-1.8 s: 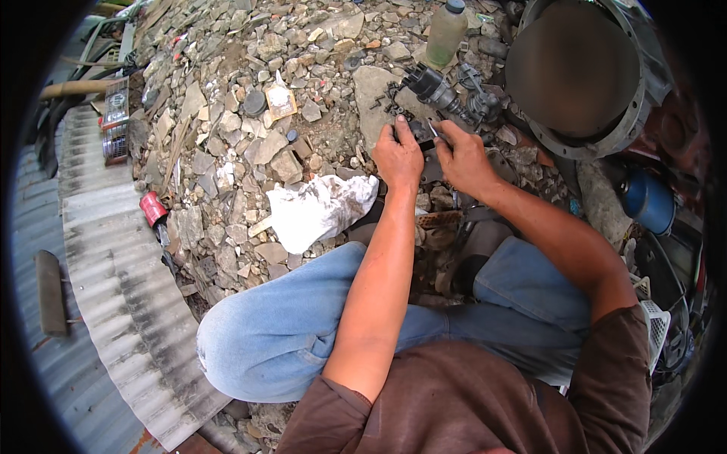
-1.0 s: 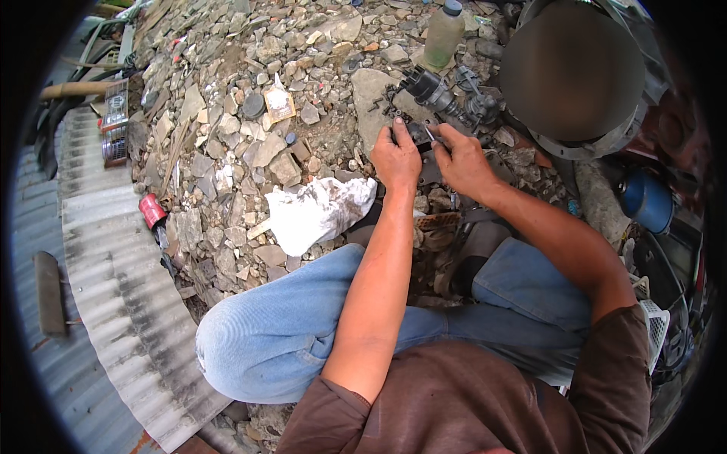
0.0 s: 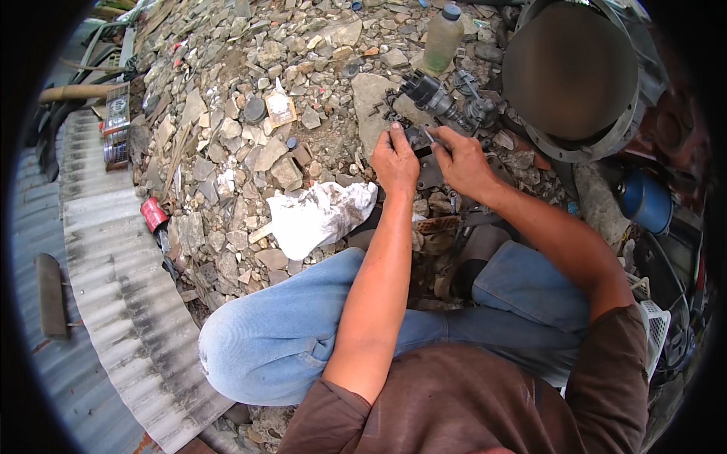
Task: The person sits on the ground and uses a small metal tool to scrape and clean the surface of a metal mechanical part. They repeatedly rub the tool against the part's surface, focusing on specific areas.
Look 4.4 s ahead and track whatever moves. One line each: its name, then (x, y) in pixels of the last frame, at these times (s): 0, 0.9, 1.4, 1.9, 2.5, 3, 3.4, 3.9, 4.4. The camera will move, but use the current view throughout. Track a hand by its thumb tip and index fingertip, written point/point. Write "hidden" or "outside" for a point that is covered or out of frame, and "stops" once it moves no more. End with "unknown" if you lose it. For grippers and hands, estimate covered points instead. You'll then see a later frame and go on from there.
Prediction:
gray metal plate with slot and bolt holes: (423, 155) (414, 158) (411, 153) (381, 131) (340, 123) (319, 171) (317, 171) (316, 155) (327, 173)
thin metal scraper blade: (428, 136) (456, 120) (459, 125) (448, 143) (447, 144) (447, 144) hidden hidden hidden
small dirty wad of cloth: (420, 209) (420, 209) (420, 209) (420, 209) (420, 209) (407, 241) (354, 173) (341, 194) (375, 151)
left hand: (396, 124)/(402, 138) (382, 124)/(383, 138) (380, 132)/(383, 139) (347, 105)/(348, 114) (351, 65)/(332, 76) (314, 113)/(310, 142) (290, 121)/(307, 139) (293, 107)/(312, 126) (303, 117)/(310, 145)
right hand: (436, 142)/(429, 128) (449, 128)/(451, 126) (460, 135)/(460, 140) (460, 152)/(459, 151) (449, 213)/(448, 204) (411, 243)/(408, 225) (352, 178)/(361, 142) (361, 189)/(338, 173) (388, 147)/(368, 126)

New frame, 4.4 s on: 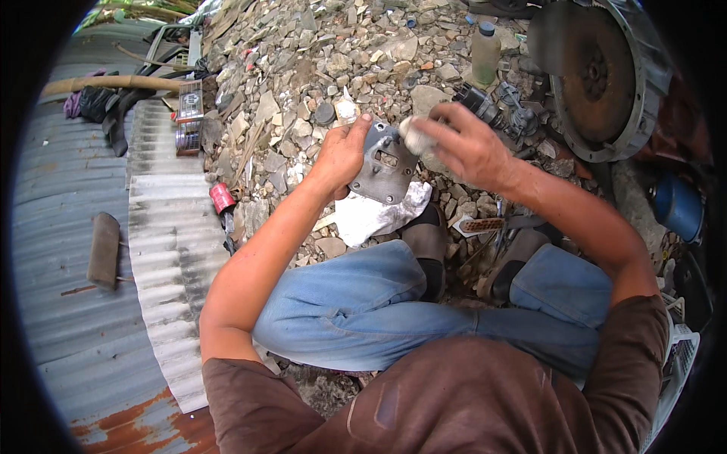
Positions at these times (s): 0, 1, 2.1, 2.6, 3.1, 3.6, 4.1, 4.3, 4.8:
gray metal plate with slot and bolt holes: (385, 165) (373, 145) (388, 131) (388, 133) (378, 131) (384, 147) (375, 142) (375, 139) (381, 130)
small dirty wad of cloth: (417, 137) (398, 171) (397, 157) (423, 174) (430, 114) (413, 133) (400, 195) (408, 136) (431, 224)
left hand: (366, 116)/(372, 141) (349, 104)/(366, 123) (368, 106)/(375, 129) (356, 99)/(367, 116) (341, 94)/(363, 104) (365, 95)/(383, 117) (350, 94)/(368, 113) (348, 92)/(367, 110) (360, 79)/(378, 101)
right hand: (435, 142)/(416, 123) (420, 186)/(400, 157) (418, 171)/(399, 146) (441, 185)/(417, 160) (449, 133)/(432, 102) (437, 149)/(416, 120) (424, 207)/(395, 192) (423, 165)/(406, 134) (448, 229)/(436, 216)

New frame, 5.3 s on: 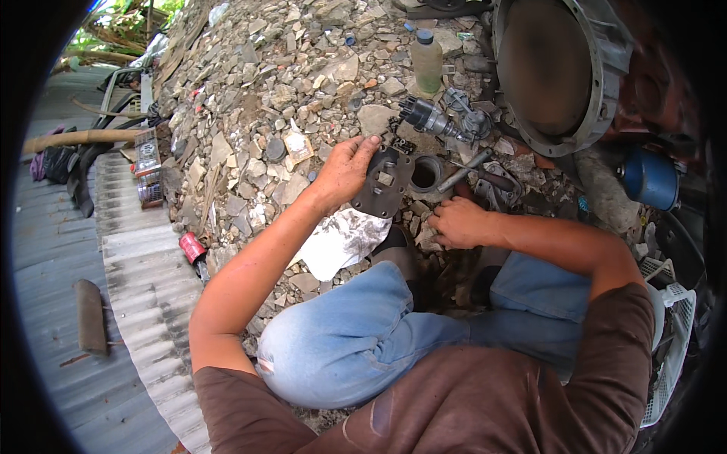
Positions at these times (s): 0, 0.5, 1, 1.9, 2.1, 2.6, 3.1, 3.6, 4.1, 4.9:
gray metal plate with slot and bolt holes: (382, 182) (422, 183) (419, 181) (422, 181) (423, 182) stops
thin metal scraper blade: (459, 165) (463, 164) (461, 153) (427, 169) (430, 175) (427, 176) (422, 162) (434, 181) (430, 165) (430, 170)
left hand: (378, 139)/(380, 153) (427, 145)/(414, 163) (419, 146)/(406, 155) (415, 151)/(408, 162) stops
right hand: (441, 235)/(443, 226) (485, 179)/(485, 169) (483, 174)/(482, 164) (457, 196)/(447, 178) (455, 193)/(446, 174) (450, 190)/(443, 172) (447, 180)/(440, 162) (455, 191)/(449, 172) (454, 187)/(448, 171) (453, 184)/(447, 167)

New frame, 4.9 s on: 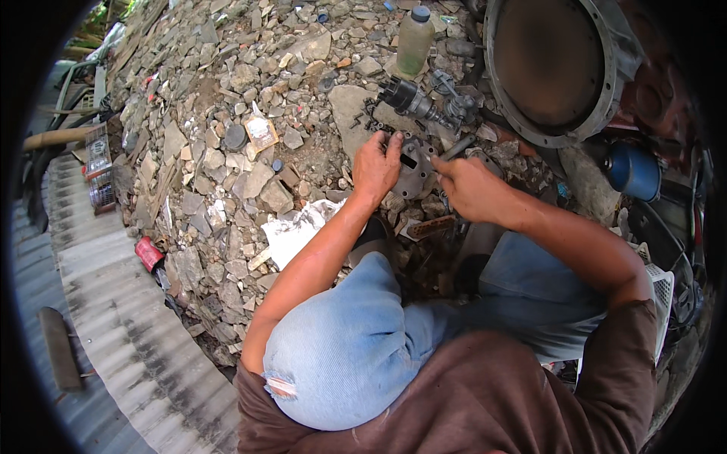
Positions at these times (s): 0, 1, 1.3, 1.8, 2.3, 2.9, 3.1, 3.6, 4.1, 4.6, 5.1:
thin metal scraper blade: (432, 158) (432, 157) (432, 159) (430, 152) (433, 147) (429, 151) (428, 155) (427, 156) (426, 148) (422, 144) (421, 140)

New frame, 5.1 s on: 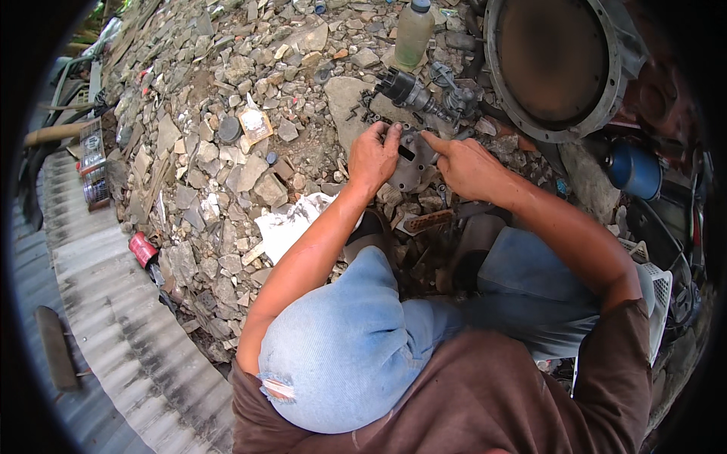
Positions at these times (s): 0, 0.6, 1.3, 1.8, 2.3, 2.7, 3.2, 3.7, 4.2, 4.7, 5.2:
thin metal scraper blade: (421, 133) (427, 141) (423, 135) (421, 132) (424, 131) (425, 134) (424, 133) (436, 129) (423, 132) (420, 131) (420, 124)

